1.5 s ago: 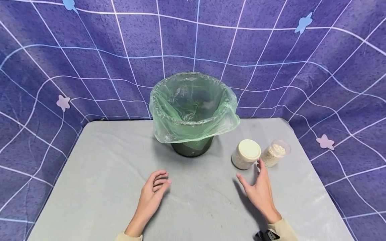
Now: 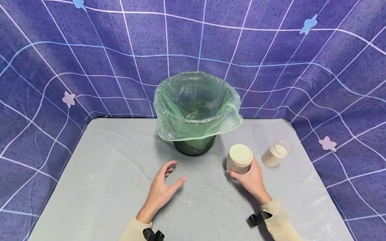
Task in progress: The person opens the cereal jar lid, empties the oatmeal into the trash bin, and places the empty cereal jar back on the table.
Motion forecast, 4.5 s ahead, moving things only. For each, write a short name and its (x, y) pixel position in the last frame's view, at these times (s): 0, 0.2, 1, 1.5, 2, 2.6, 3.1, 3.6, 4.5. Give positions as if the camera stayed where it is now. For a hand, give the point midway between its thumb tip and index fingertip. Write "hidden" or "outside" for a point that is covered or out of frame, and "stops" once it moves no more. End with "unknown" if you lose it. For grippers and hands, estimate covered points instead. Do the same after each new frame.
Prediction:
clear oatmeal jar: (238, 162) (231, 167) (220, 174) (216, 178) (206, 183) (201, 188) (200, 193) stops
cream round jar lid: (241, 154) (231, 159) (218, 165) (212, 170) (199, 176) (190, 183) (188, 188) (188, 189) (191, 190)
left hand: (177, 169) (174, 169) (165, 172) (167, 172) (180, 175) (192, 182) (196, 186) stops
right hand: (231, 162) (224, 166) (213, 173) (207, 178) (199, 183) (193, 190) (191, 193) (189, 193) (186, 195)

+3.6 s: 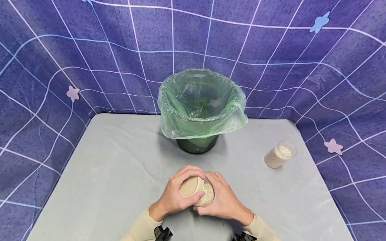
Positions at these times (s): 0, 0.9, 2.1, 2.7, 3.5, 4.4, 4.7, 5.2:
clear oatmeal jar: (203, 193) (203, 193) (204, 194) (204, 193) (206, 193) (206, 200) stops
cream round jar lid: (191, 187) (193, 189) (194, 190) (194, 188) (197, 189) (194, 199) stops
left hand: (200, 185) (201, 187) (204, 187) (202, 180) (204, 183) (205, 198) (204, 196) (204, 194)

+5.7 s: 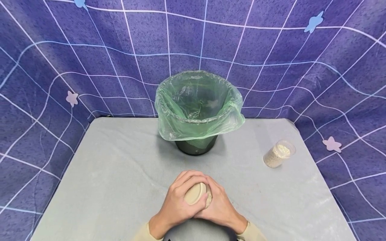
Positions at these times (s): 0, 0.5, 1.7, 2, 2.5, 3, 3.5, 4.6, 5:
left hand: (203, 188) (204, 185) (204, 199) (204, 195) (204, 187) (204, 197) (203, 200) (202, 186) (200, 192)

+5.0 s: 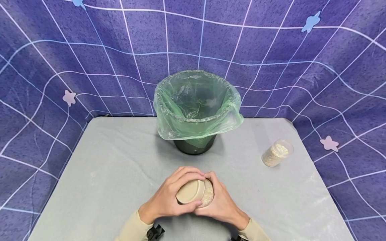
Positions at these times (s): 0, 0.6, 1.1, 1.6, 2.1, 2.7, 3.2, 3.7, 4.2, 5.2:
cream round jar lid: (189, 191) (190, 190) (193, 185) (191, 188) (190, 184) (188, 182) (187, 181) (186, 181) (185, 181) (169, 178)
left hand: (199, 191) (198, 187) (200, 181) (196, 188) (194, 182) (192, 177) (190, 176) (190, 176) (189, 175) (172, 174)
right hand: (192, 194) (192, 192) (193, 190) (194, 190) (192, 190) (193, 188) (192, 188) (191, 190) (192, 190) (199, 188)

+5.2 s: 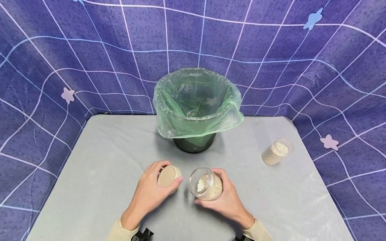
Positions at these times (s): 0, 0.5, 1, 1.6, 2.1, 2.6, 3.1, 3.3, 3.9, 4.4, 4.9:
clear oatmeal jar: (206, 185) (213, 182) (215, 182) (214, 182) (216, 180) (217, 179) (216, 179) (216, 178) (219, 177) (218, 178) (225, 172)
cream round jar lid: (169, 177) (155, 183) (145, 190) stops
left hand: (172, 172) (159, 179) (149, 185) (148, 187) (147, 180) (140, 146) (138, 109) (138, 102) (150, 87) (156, 92) (156, 92)
right hand: (199, 186) (206, 184) (207, 184) (207, 183) (208, 182) (209, 180) (208, 180) (209, 180) (212, 179) (211, 179) (217, 173)

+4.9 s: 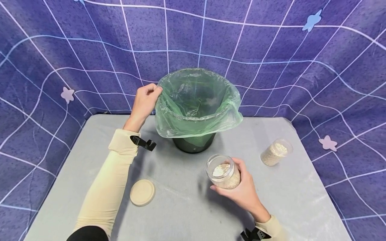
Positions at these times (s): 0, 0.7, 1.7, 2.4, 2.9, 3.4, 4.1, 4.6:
clear oatmeal jar: (224, 172) (247, 134) (236, 86) (225, 78) (220, 79) (217, 79) (215, 80) (215, 81)
right hand: (216, 173) (239, 136) (228, 90) (219, 81) (215, 82) (212, 81) stops

